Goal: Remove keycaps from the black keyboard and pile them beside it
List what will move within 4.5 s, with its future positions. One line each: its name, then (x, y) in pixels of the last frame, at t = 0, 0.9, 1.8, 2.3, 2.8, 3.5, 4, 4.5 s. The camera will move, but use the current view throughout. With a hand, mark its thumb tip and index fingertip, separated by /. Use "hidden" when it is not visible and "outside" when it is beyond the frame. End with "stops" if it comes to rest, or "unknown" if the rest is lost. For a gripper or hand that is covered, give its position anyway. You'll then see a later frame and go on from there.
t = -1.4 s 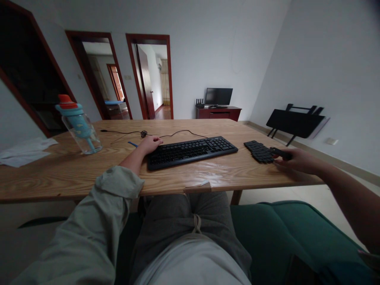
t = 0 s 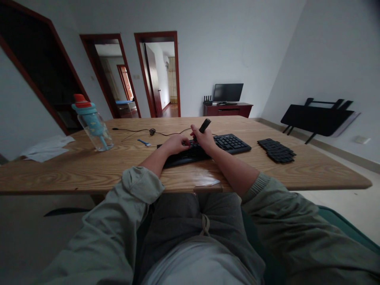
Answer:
black keycap puller: (203, 128) (205, 129) (205, 130) (205, 130) (204, 133) (203, 127) (196, 126) (193, 126)
left hand: (189, 148)/(189, 147) (189, 147)/(191, 147) (188, 147)/(190, 147) (189, 147)/(191, 148) (188, 149)/(191, 150) (190, 148)/(189, 148) (180, 142)/(180, 143) (180, 142)/(180, 144)
right hand: (191, 125)/(192, 135) (194, 134)/(194, 134) (193, 136)/(196, 139) (193, 136)/(197, 140) (193, 140)/(195, 141) (194, 125)/(195, 132) (189, 126)/(188, 132) (186, 128)/(186, 133)

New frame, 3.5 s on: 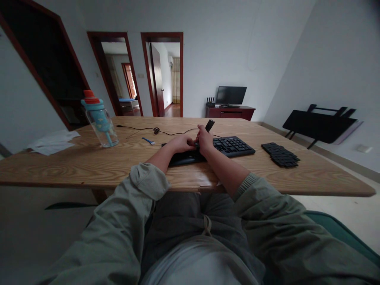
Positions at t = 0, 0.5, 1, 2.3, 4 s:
black keycap puller: (208, 128) (201, 126) (197, 126) (211, 122) hidden
left hand: (194, 148)/(193, 148) (184, 141)/(184, 142) stops
right hand: (199, 126)/(200, 132) (194, 127)/(192, 132) (191, 128)/(191, 133) (203, 123)/(205, 127) unknown

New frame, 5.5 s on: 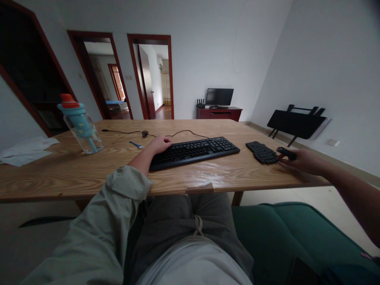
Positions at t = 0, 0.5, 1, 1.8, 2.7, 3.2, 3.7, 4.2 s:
black keycap puller: hidden (284, 155) hidden hidden (199, 129) stops
left hand: (172, 144)/(172, 146) (172, 144)/(172, 146) (172, 144)/(172, 146) (172, 144)/(172, 146) (187, 149)/(186, 146) (185, 147)/(183, 146) (184, 149)/(184, 147) (185, 149)/(187, 149)

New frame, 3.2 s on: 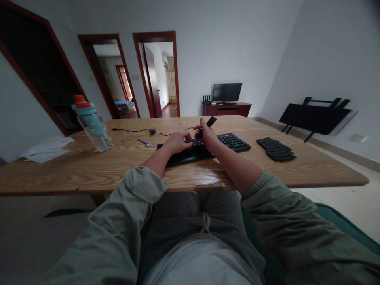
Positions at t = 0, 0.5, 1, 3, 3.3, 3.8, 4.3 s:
black keycap puller: (208, 125) (204, 126) (206, 126) hidden (199, 125) (198, 125) (192, 126)
left hand: (193, 144)/(190, 143) (191, 146)/(191, 144) (192, 146)/(194, 146) (180, 135)/(179, 137) (179, 137)/(179, 140) (180, 140)/(181, 142) (182, 142)/(183, 143)
right hand: (201, 117)/(195, 129) (193, 125)/(194, 133) (195, 124)/(195, 132) unknown

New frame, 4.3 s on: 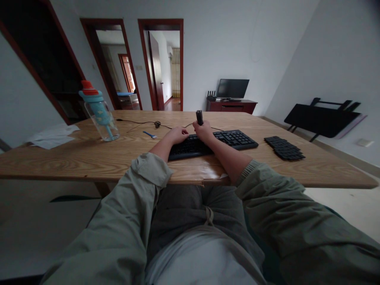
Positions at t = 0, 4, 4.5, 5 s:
black keycap puller: (199, 120) hidden (323, 149) (316, 149)

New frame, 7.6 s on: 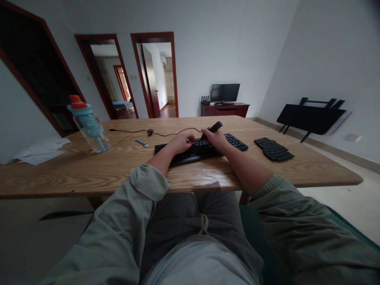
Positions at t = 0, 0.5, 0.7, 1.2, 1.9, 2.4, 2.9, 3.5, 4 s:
black keycap puller: (213, 130) (213, 129) (212, 130) (213, 130) (212, 129) (212, 129) (211, 130) (208, 126) (203, 125)
left hand: (192, 144)/(195, 142) (194, 146)/(196, 146) (194, 146)/(196, 146) (195, 145)/(197, 146) (194, 145)/(197, 145) (194, 145)/(197, 145) (194, 146)/(197, 146) (196, 146)/(197, 148) (183, 138)/(184, 138)
right hand: (202, 130)/(204, 136) (201, 129)/(203, 135) (201, 129)/(202, 134) (201, 131)/(203, 135) (200, 128)/(203, 133) (200, 130)/(202, 134) (199, 130)/(203, 136) (197, 123)/(199, 131) (194, 125)/(196, 132)

